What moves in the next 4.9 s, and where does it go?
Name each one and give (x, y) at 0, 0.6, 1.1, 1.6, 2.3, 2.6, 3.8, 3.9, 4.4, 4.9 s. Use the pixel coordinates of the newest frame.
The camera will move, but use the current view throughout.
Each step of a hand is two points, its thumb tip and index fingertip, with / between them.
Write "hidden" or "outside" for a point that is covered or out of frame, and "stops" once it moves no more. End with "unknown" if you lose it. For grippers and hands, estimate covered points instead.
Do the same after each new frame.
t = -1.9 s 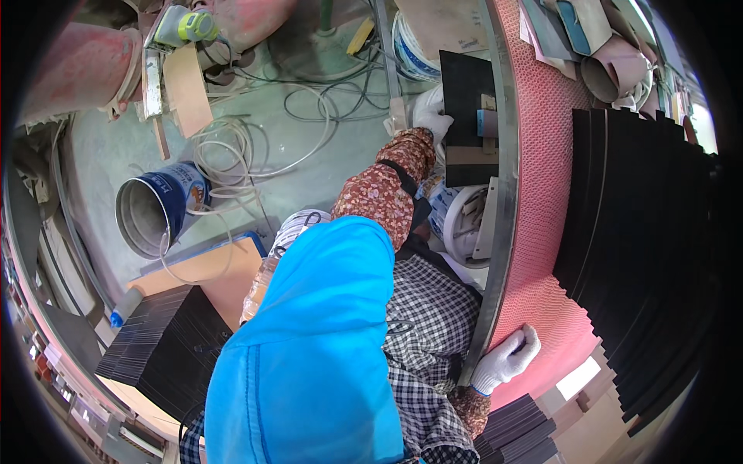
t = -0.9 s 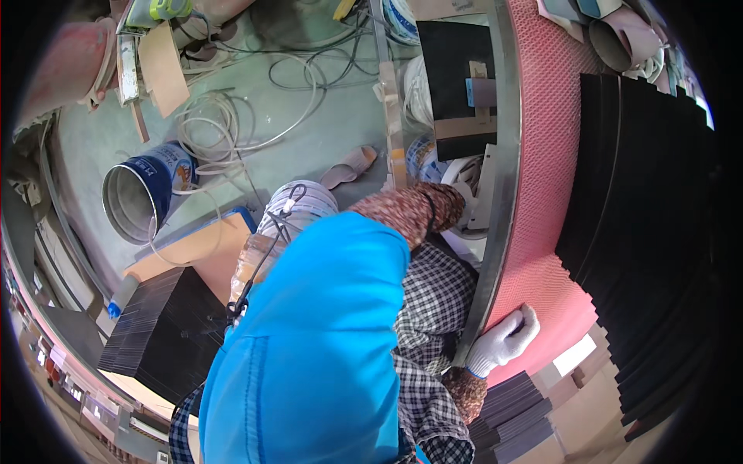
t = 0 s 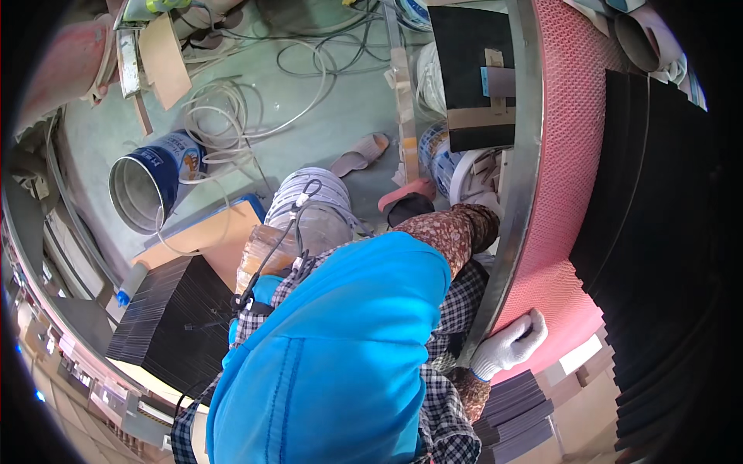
small sanding block: hidden hidden hidden (515, 400) hidden hidden (537, 399) (537, 399) (530, 356) (521, 313)
tan grooved panel: hidden hidden (508, 462) (508, 462) (513, 458) (507, 457) outside outside (539, 409) (535, 414)
stack of tan black-edged panels: hidden hidden (506, 452) (506, 452) (509, 442) (503, 439) (506, 451) (514, 439) (528, 376) (526, 376)
left hand: (493, 212)/(490, 211) (478, 200)/(475, 197) (445, 203)/(442, 201) (519, 405)/(516, 378) (547, 445)/(534, 439) (555, 449)/(551, 428) (534, 421)/(532, 396) (538, 405)/(534, 379) (546, 353)/(535, 326) (510, 294)/(532, 284)
right hand: (527, 319)/(533, 314) (532, 323)/(534, 316) (522, 305)/(527, 304) (484, 429)/(485, 428) (485, 453)/(489, 440) (478, 459)/(479, 449) outside/(471, 453) (475, 457)/(484, 442) (491, 395)/(493, 377) (484, 401)/(493, 405)

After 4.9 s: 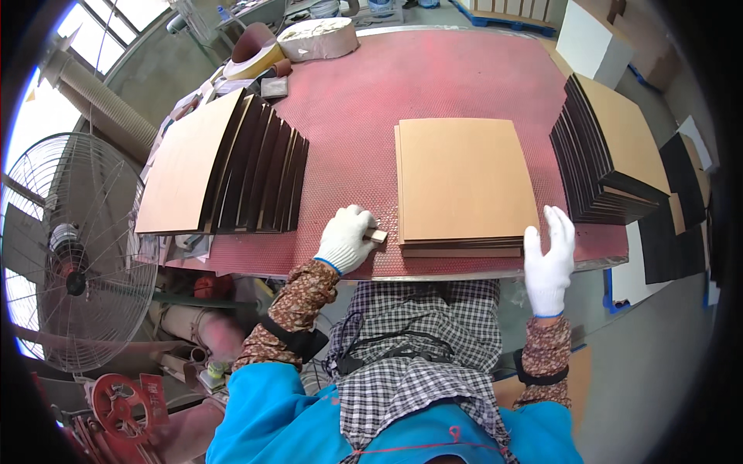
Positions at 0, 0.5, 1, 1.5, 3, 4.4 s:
small sanding block: (376, 235) (440, 244) (519, 228) (511, 214) (486, 207) (459, 170)
left hand: (376, 241)/(371, 221) (434, 254)/(442, 218) (430, 172)/(398, 146) (436, 180)/(408, 152) unknown
right hand: (533, 231)/(550, 209) (440, 249)/(439, 243) (526, 237)/(531, 227) (522, 233)/(524, 213) (504, 229)/(504, 212) (477, 185)/(485, 182)

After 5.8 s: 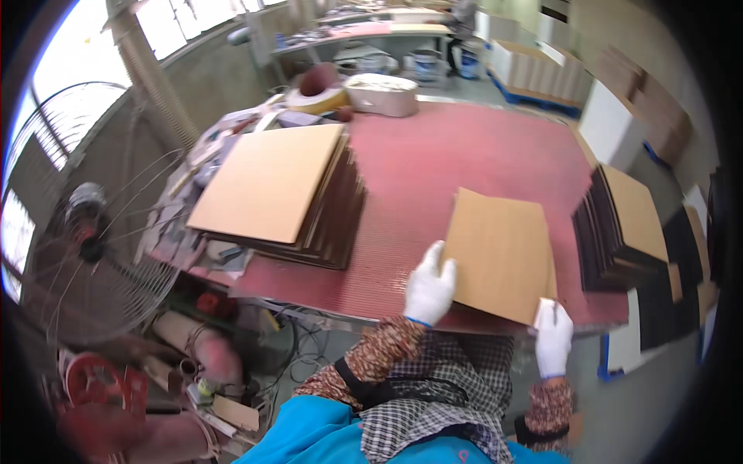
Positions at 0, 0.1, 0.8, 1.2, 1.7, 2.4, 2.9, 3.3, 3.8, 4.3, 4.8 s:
small sanding block: (544, 311) (542, 314) (301, 251) (286, 242) (281, 244) (321, 209) (543, 287) (532, 287) (529, 258) (531, 248) (519, 288)
tan grooved panel: (498, 255) (494, 250) (264, 185) (263, 177) (265, 176) (275, 171) (267, 176) stops
left hand: (448, 260)/(437, 243) (454, 258)/(437, 235) (184, 202)/(196, 198) (175, 190)/(200, 186) (182, 194)/(196, 182) (189, 192)/(205, 184) (439, 244)/(429, 223) (466, 239)/(445, 219) stops
right hand: (549, 303)/(539, 304) (547, 307)/(537, 304) (299, 251)/(312, 244) (284, 249)/(300, 249) (282, 241)/(298, 231) (327, 204)/(326, 192) (541, 296)/(543, 283) (531, 290)/(537, 294) (526, 258)/(534, 267) (529, 255)/(533, 255) (516, 290)/(523, 292)

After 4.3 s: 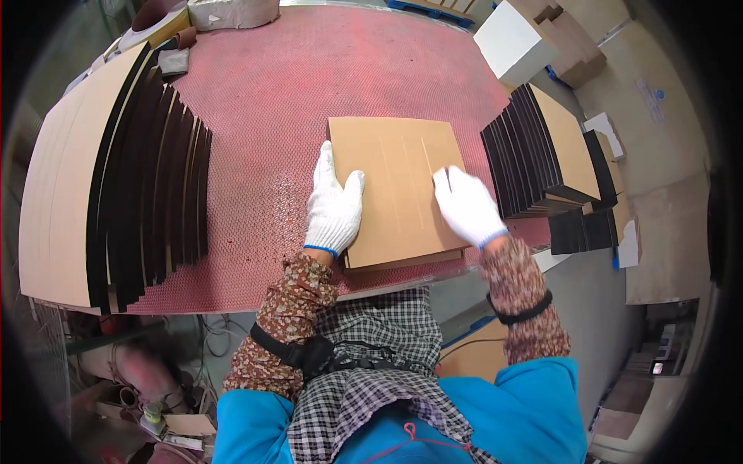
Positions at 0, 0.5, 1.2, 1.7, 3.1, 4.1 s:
small sanding block: (441, 176) (434, 231) (423, 173) (416, 227) (467, 230) (153, 348)
tan grooved panel: (398, 189) (399, 188) (399, 186) (403, 182) (403, 187) (62, 204)
right hand: (440, 186)/(444, 183) (432, 235)/(439, 235) (419, 178)/(427, 180) (414, 236)/(421, 233) (469, 228)/(469, 237) (146, 358)/(139, 310)

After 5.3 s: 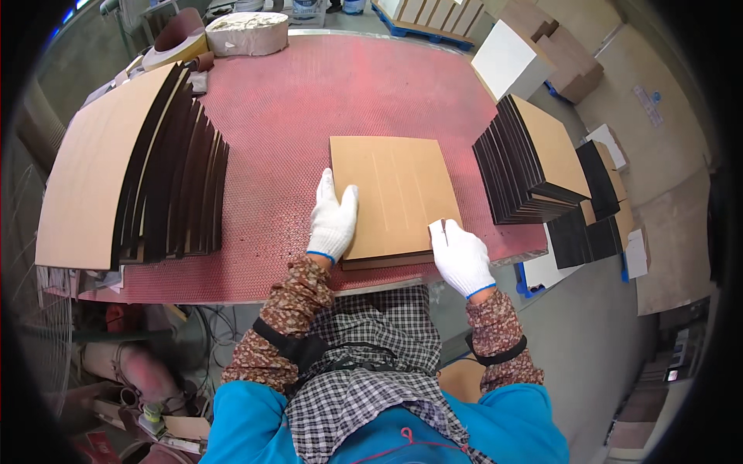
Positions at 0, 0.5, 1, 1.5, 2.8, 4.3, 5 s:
small sanding block: (438, 230) (427, 185) (434, 201) (421, 226) (395, 179) (468, 260) (175, 291)
tan grooved panel: (394, 196) (390, 196) (390, 194) (392, 192) hidden (395, 209) (93, 178)
right hand: (437, 237)/(441, 226) (423, 184)/(432, 191) (429, 208)/(436, 207) (418, 227)/(428, 231) (392, 182)/(398, 184) (471, 257)/(456, 254) (171, 296)/(162, 263)

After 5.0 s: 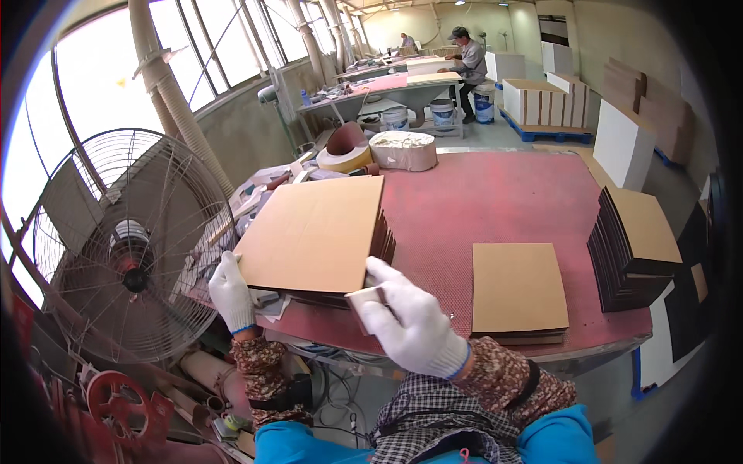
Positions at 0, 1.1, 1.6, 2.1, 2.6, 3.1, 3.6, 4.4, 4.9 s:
small sanding block: (365, 302) (549, 323) (544, 294) (542, 277) (536, 322) (528, 254) (533, 326) (513, 256) (539, 323)
tan grooved panel: (313, 233) (292, 229) stops
left hand: (226, 254)/(240, 256) (470, 289)/(454, 273) (484, 296)/(467, 277) (483, 295)/(467, 277) unknown
right hand: (364, 301)/(360, 287) (547, 329)/(551, 325) (541, 294)/(549, 299) (543, 282)/(547, 281) (533, 325)/(541, 324) (525, 257)/(532, 261) (529, 327)/(537, 330) (511, 262)/(516, 261) (538, 329)/(542, 322)

